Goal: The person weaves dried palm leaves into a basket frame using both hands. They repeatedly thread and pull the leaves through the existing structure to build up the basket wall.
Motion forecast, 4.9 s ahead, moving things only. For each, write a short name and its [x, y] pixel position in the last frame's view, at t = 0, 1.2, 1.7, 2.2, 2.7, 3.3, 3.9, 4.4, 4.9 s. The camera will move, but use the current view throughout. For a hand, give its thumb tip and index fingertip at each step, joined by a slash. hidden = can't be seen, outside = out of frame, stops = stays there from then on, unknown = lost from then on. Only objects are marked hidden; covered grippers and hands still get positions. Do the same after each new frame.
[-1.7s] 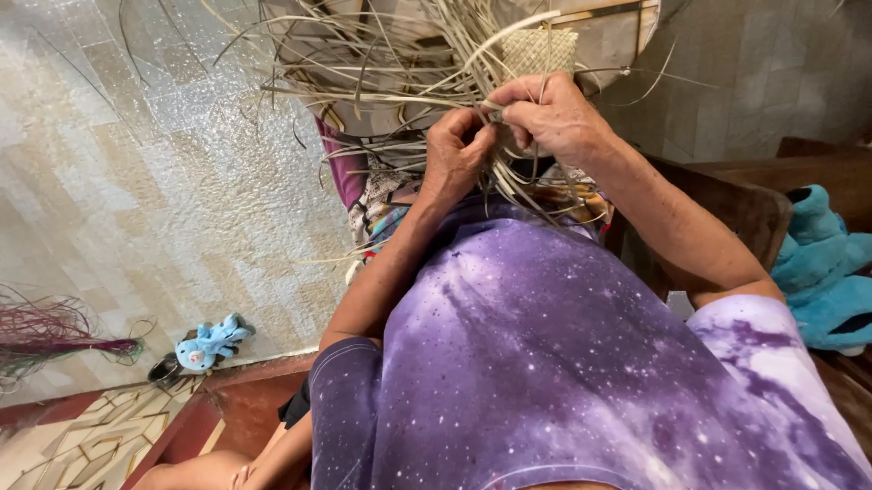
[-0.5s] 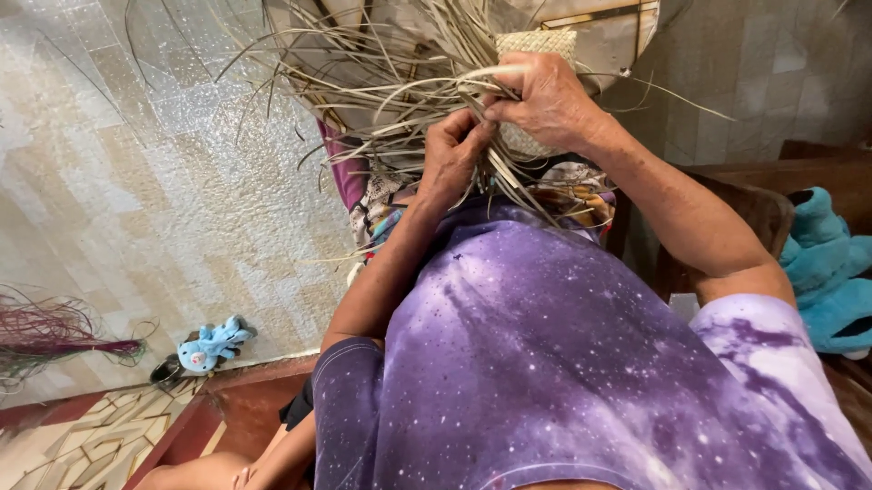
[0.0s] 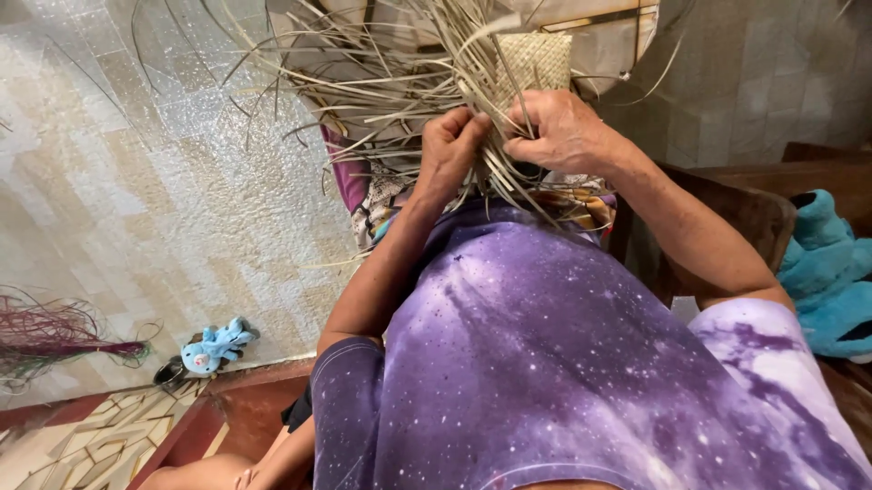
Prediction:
left hand: [486, 118]/[478, 139] [407, 65]/[382, 55] [476, 138]/[466, 126] [489, 122]/[482, 128] [484, 120]/[472, 124] [480, 118]/[480, 120] [450, 134]/[457, 156] [459, 120]/[463, 109] [481, 140]/[478, 143]
right hand: [514, 143]/[522, 146] [504, 173]/[513, 186] [501, 168]/[512, 181] [503, 171]/[512, 177] [490, 136]/[482, 118] [474, 119]/[484, 124] [500, 123]/[497, 101] [502, 146]/[505, 137] [503, 148]/[500, 141]

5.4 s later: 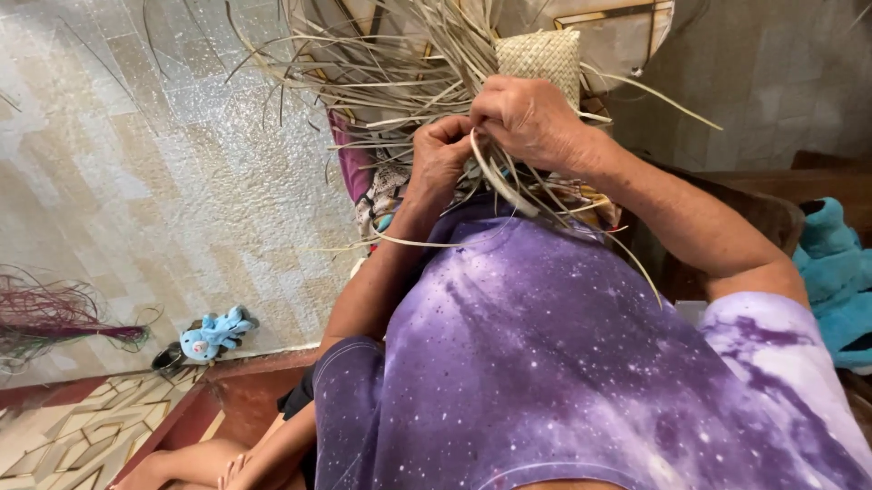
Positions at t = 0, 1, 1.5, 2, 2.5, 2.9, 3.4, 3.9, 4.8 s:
right hand: [480, 122]/[479, 123] [492, 142]/[491, 142] [513, 135]/[499, 124] [486, 124]/[491, 124] [468, 101]/[472, 101] [486, 120]/[485, 118] [491, 136]/[499, 143] [512, 166]/[527, 162] [519, 140]/[501, 135]

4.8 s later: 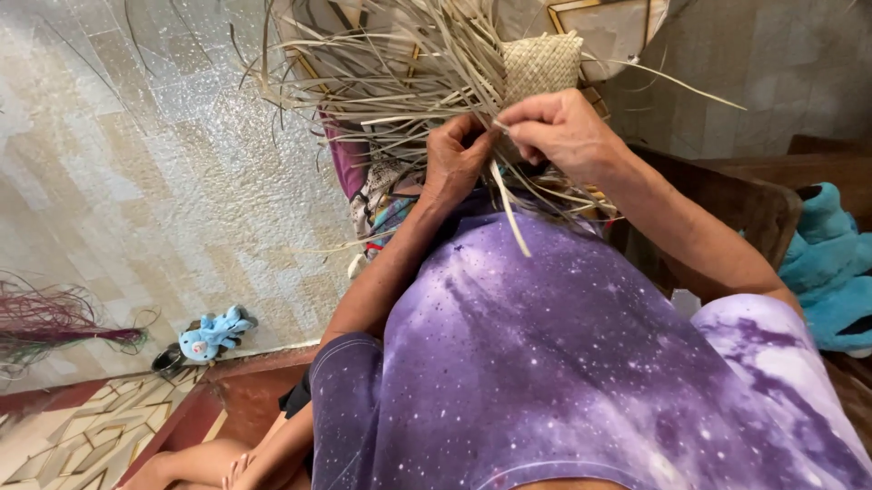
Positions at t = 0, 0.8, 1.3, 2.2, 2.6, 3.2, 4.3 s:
partly woven palm leaf basket: [518, 97] [515, 96] [512, 92] [510, 87] [505, 84] [509, 90] [510, 92]
left hand: [498, 131]/[492, 133] [494, 127]/[488, 135] [489, 112]/[487, 120] [500, 109]/[489, 118] [492, 108]/[481, 112] [484, 104]/[477, 124] [485, 141]/[488, 138]
right hand: [514, 134]/[496, 130] [509, 105]/[490, 108] [515, 152]/[513, 149] [496, 133]/[487, 113] [493, 120]/[479, 99] [470, 133]/[471, 136] [498, 122]/[489, 114]

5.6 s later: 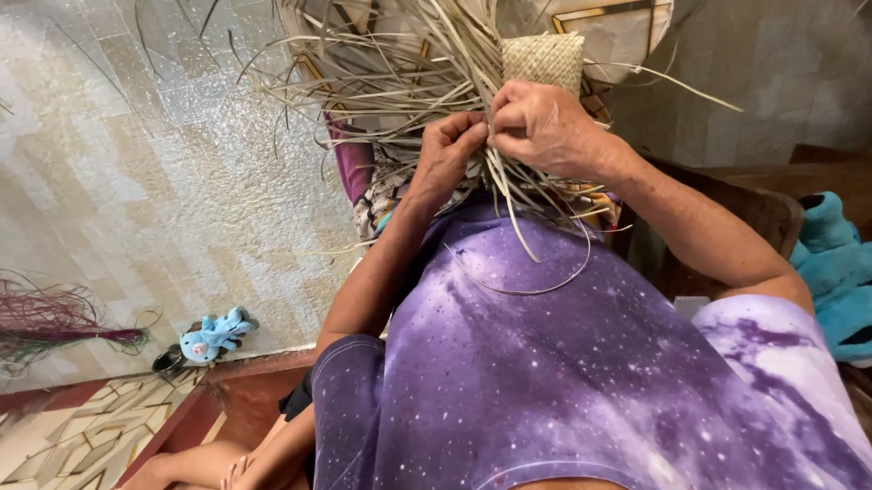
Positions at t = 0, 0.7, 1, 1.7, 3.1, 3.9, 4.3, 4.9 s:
left hand: [489, 128]/[493, 134] [499, 129]/[497, 131] [496, 125]/[495, 124] [496, 131]/[491, 137] [503, 127]/[496, 138] [496, 128]/[494, 133] [496, 122]/[491, 138] [504, 115]/[491, 128]
right hand: [494, 134]/[501, 143] [509, 146]/[513, 140] [516, 145]/[505, 141] [498, 110]/[504, 118] [521, 127]/[502, 127] [508, 110]/[507, 118] [517, 141]/[526, 141] [524, 124]/[540, 144]

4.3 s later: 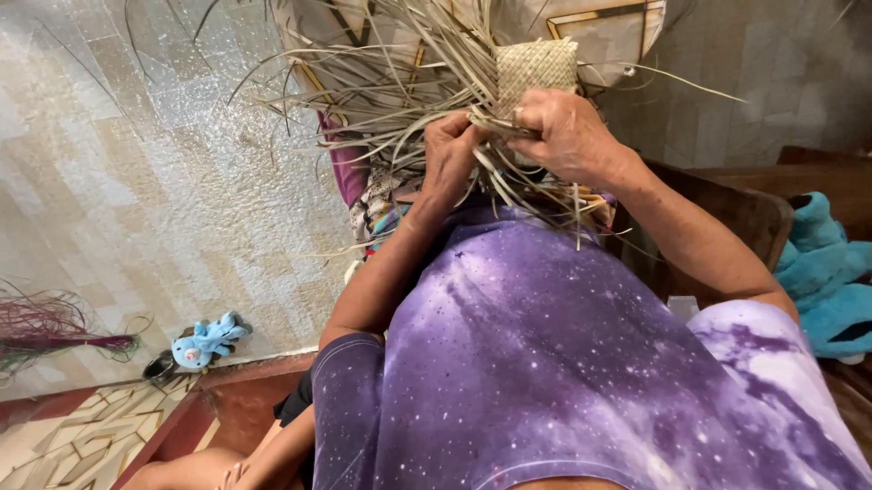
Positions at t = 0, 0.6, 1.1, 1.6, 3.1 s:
left hand: [490, 122]/[485, 138] [498, 115]/[485, 129] [412, 60]/[410, 65] [468, 116]/[472, 115] [485, 106]/[482, 120]
right hand: [511, 141]/[520, 141] [519, 125]/[534, 144] [502, 161]/[512, 170] [500, 153]/[510, 164] [479, 109]/[483, 112]

